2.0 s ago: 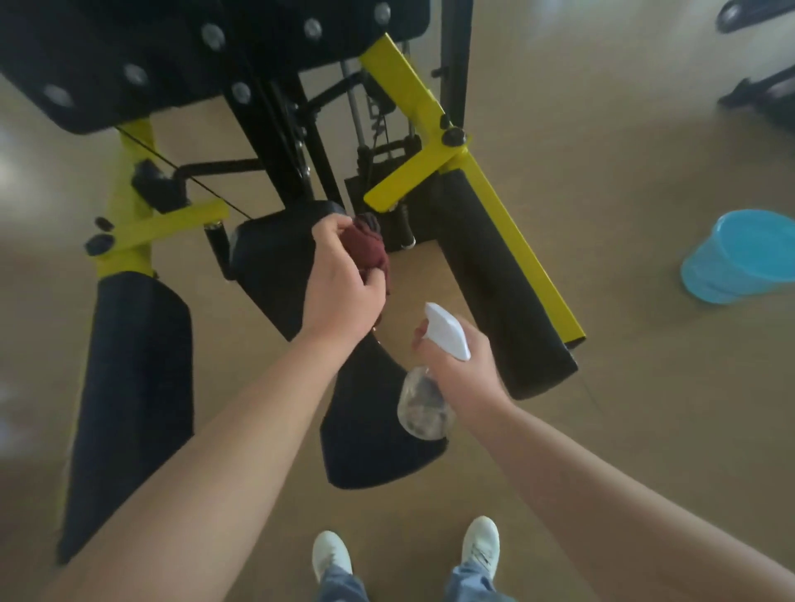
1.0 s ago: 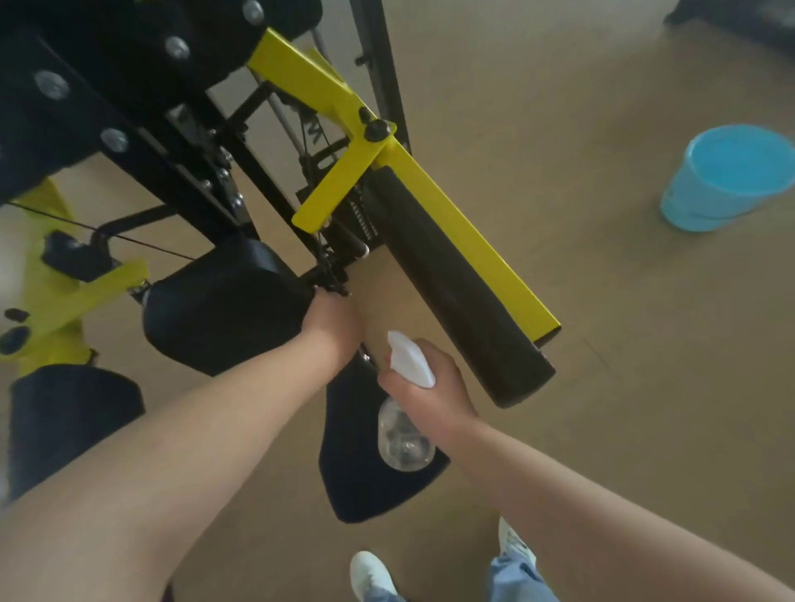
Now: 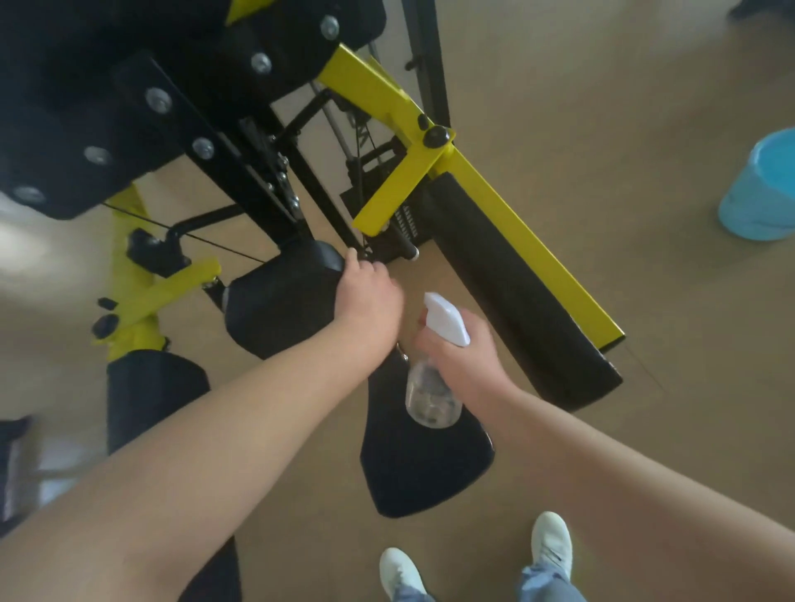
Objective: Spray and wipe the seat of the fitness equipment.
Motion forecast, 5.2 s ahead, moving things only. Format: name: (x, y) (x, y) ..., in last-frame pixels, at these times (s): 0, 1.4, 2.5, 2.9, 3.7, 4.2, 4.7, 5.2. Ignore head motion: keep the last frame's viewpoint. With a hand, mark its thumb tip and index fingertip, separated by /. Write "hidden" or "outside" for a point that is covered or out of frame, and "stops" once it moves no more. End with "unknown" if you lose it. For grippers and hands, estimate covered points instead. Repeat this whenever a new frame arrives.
dark red rag: hidden (371, 434) (387, 368) hidden hidden (423, 429) (400, 407) (367, 420)
clear spray bottle with white nozzle: (436, 367) (444, 424) (436, 442) (446, 433) (454, 436) (455, 435) (426, 434) (405, 434)
left hand: (378, 301)/(380, 276) (370, 434)/(378, 438) (388, 373)/(374, 359) (450, 443)/(455, 421) (440, 425)/(442, 411) (431, 457)/(431, 450) (404, 420)/(393, 397) (369, 422)/(367, 426)
right hand: (412, 333)/(419, 323) (417, 393)/(420, 382) (421, 422)/(426, 419) (430, 410)/(433, 407) (434, 416)/(437, 414) (440, 413)/(440, 406) (407, 414)/(409, 408) (386, 412)/(394, 405)

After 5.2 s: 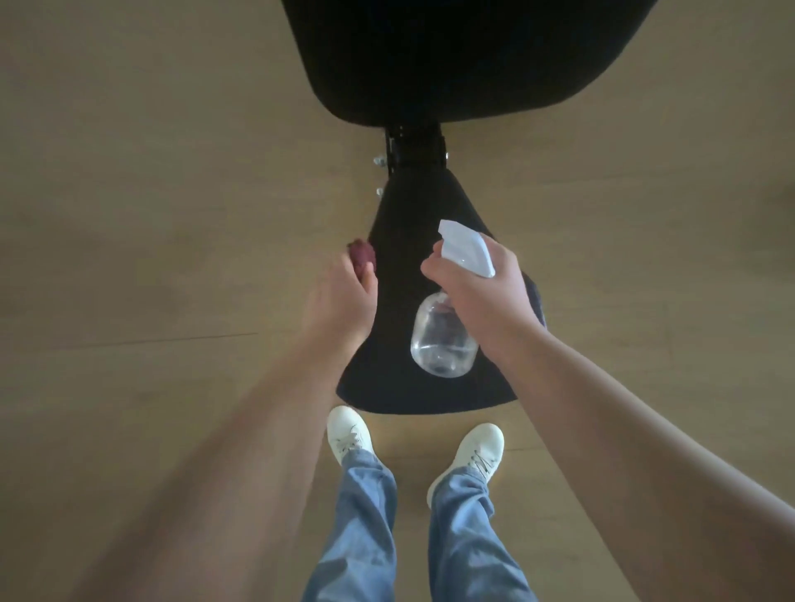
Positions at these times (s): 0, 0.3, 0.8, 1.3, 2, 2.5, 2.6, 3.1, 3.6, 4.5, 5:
dark red rag: (360, 254) (313, 313) (398, 161) hidden hidden hidden (549, 266) (518, 400) (418, 404) (328, 382) (475, 432)
clear spray bottle with white nozzle: (448, 308) (414, 330) (464, 292) (544, 286) (607, 373) (643, 393) (635, 394) (612, 402) (525, 405) (438, 388) (490, 371)
left hand: (365, 259)/(354, 265) (318, 308)/(325, 332) (422, 168)/(416, 159) (490, 393)/(517, 374) (552, 336)/(531, 339) (563, 321)/(535, 327) (556, 275)/(527, 287) (509, 427)/(512, 421) (384, 434)/(381, 431) (313, 371)/(343, 372) (463, 404)/(471, 387)
right hand: (423, 254)/(452, 248) (388, 275)/(404, 265) (452, 244)/(460, 238) (539, 239)/(547, 241) (593, 329)/(594, 325) (616, 346)/(617, 341) (615, 346)/(614, 339) (592, 346)/(593, 342) (494, 354)/(496, 340) (411, 330)/(428, 314) (468, 318)/(475, 299)

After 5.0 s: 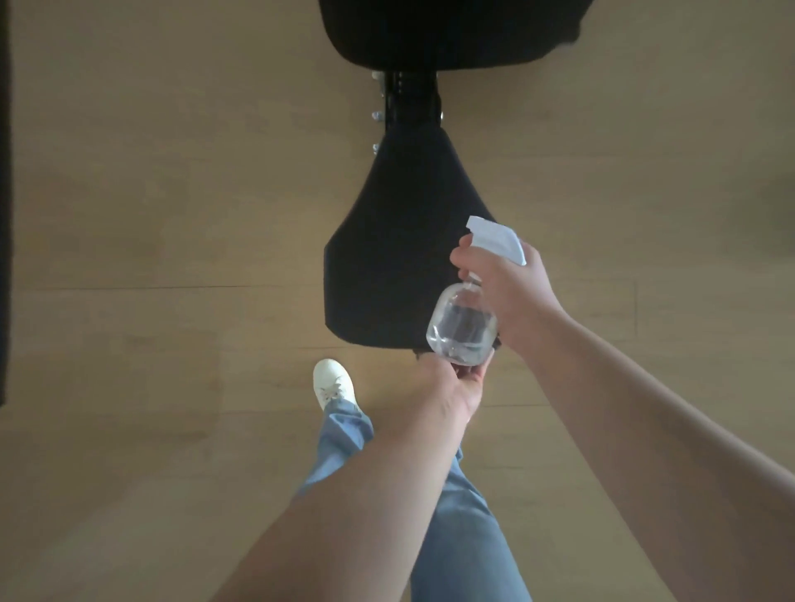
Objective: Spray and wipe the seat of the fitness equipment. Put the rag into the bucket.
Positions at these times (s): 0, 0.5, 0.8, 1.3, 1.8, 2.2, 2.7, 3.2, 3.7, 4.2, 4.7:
dark red rag: (453, 365) (330, 259) (410, 277) (431, 240) (383, 184) (409, 269) (497, 443) outside outside outside outside
clear spray bottle with white nozzle: (468, 299) (480, 295) (486, 296) (501, 302) (480, 298) (492, 326) (628, 506) outside outside outside outside
left hand: (445, 340)/(453, 328) (355, 288)/(361, 268) (438, 324)/(460, 281) (411, 272)/(429, 241) (377, 227)/(380, 189) (383, 309)/(409, 268) (507, 401)/(520, 387) outside/(788, 586) outside outside outside
right hand: (454, 252)/(461, 238) (471, 243)/(479, 230) (475, 250)/(481, 239) (493, 254)/(501, 242) (471, 250)/(481, 237) (477, 272)/(489, 257) (603, 458)/(612, 433) outside outside outside outside

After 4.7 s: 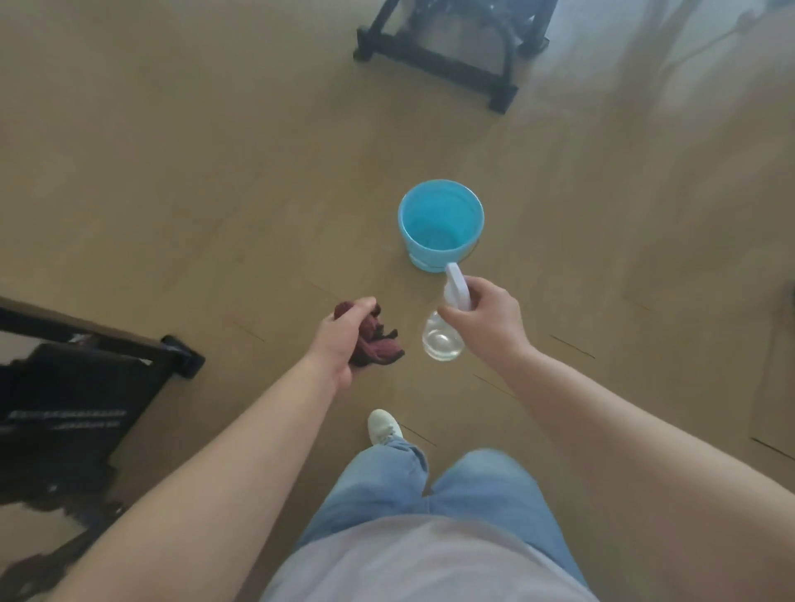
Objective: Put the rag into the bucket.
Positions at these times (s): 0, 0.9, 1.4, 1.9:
dark red rag: (371, 336) (372, 178) (361, 246) (364, 260)
clear spray bottle with white nozzle: (446, 319) (407, 188) (384, 259) (388, 276)
left hand: (375, 300)/(373, 309) (373, 168)/(374, 170) (363, 237)/(363, 237) (366, 255)/(368, 253)
right hand: (444, 305)/(448, 280) (406, 179)/(409, 177) (385, 255)/(386, 254) (385, 272)/(389, 273)

